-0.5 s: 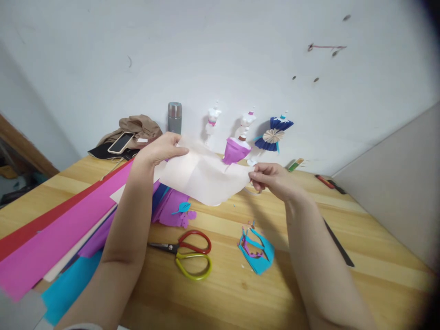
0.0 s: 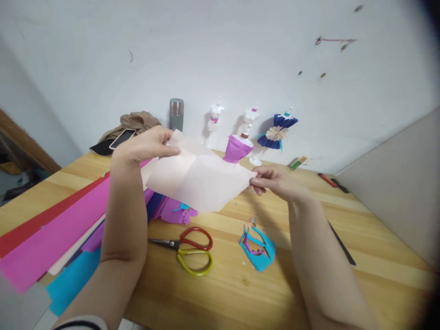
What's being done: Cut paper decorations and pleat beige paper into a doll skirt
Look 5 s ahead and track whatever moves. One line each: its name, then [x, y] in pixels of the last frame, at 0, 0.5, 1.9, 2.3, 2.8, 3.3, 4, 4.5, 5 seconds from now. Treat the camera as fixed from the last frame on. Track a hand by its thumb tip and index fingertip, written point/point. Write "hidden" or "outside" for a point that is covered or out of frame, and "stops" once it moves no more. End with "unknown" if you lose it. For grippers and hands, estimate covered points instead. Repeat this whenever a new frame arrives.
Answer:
beige crepe paper sheet: [196, 174] [161, 154] hidden [196, 129] [218, 145] [236, 156] [245, 154] [238, 158] [246, 155]
mini mannequin with purple bodice: [234, 158] [232, 163] [248, 158] stops
left hand: [180, 153]/[181, 155] [142, 132]/[146, 130] unknown
right hand: [247, 182]/[251, 187] [215, 193]/[217, 190] [250, 205]/[236, 170] [234, 230]/[242, 145] [254, 166]/[256, 168] [284, 154]/[286, 145] [299, 149]/[300, 142] [290, 154]/[294, 153] [303, 144]/[303, 155]

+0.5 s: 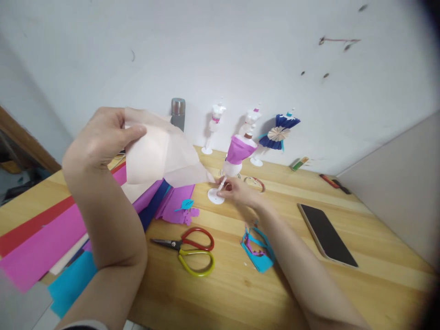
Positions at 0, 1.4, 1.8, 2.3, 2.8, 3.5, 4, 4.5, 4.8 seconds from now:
beige crepe paper sheet: [164, 154] hidden [199, 130] [222, 145] [240, 157] [248, 155] [241, 159] [249, 156] [251, 159]
mini mannequin with purple bodice: [234, 163] [252, 158] stops
right hand: [216, 194]/[219, 191] [253, 206]/[238, 171] [237, 231]/[246, 146] [258, 167]/[259, 169] [288, 155]/[290, 146] [303, 150]/[304, 143] [294, 155]/[298, 154] [307, 145]/[306, 156] [310, 150]/[311, 151]

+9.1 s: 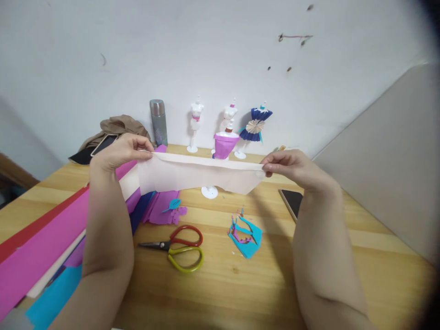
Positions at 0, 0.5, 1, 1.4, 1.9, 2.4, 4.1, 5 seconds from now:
beige crepe paper sheet: [201, 173] [200, 171] [205, 167] [204, 170] [208, 169] [195, 162] [198, 178] [175, 154]
left hand: [154, 157]/[151, 157] [156, 150]/[158, 150] [161, 142]/[166, 140] [165, 145]/[169, 145] [162, 150]/[166, 149] [128, 140]/[135, 140] unknown
right hand: [260, 166]/[262, 172] [257, 160]/[256, 163] [249, 153]/[245, 154] [244, 154]/[243, 154] [256, 154]/[256, 152] [249, 157]/[249, 156] [238, 152]/[235, 164] [201, 173]/[200, 157]

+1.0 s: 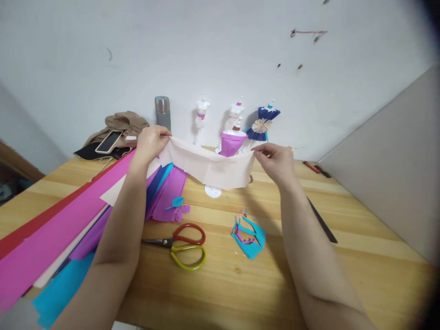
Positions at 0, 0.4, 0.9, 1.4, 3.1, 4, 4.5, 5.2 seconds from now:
beige crepe paper sheet: [210, 166] [209, 168] [213, 168] [201, 160] [204, 176] [181, 151] [197, 150] [211, 188]
left hand: [165, 138]/[171, 137] [170, 143]/[174, 142] [166, 147]/[170, 146] [133, 136]/[140, 136] unknown
right hand: [255, 153]/[251, 153] [251, 153]/[249, 154] [263, 153]/[263, 152] [257, 157]/[257, 155] [247, 151]/[242, 163] [207, 171]/[206, 155] [223, 161]/[222, 142] [262, 148]/[246, 139]

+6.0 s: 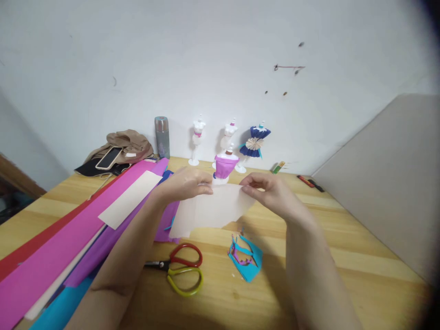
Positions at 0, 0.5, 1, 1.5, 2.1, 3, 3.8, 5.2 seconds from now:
beige crepe paper sheet: [210, 206] [214, 194] [213, 199] [209, 197] stops
left hand: [209, 189]/[201, 193] [206, 178]/[202, 183] [208, 179]/[203, 185] [210, 177]/[206, 179] [213, 176]/[214, 171] [215, 176]/[218, 176] stops
right hand: [239, 186]/[242, 192] [236, 176]/[243, 181] [235, 178]/[241, 181] [230, 178]/[236, 180] [229, 178]/[236, 178] [228, 176]/[234, 176] [228, 174]/[241, 175] [229, 183]/[226, 177]

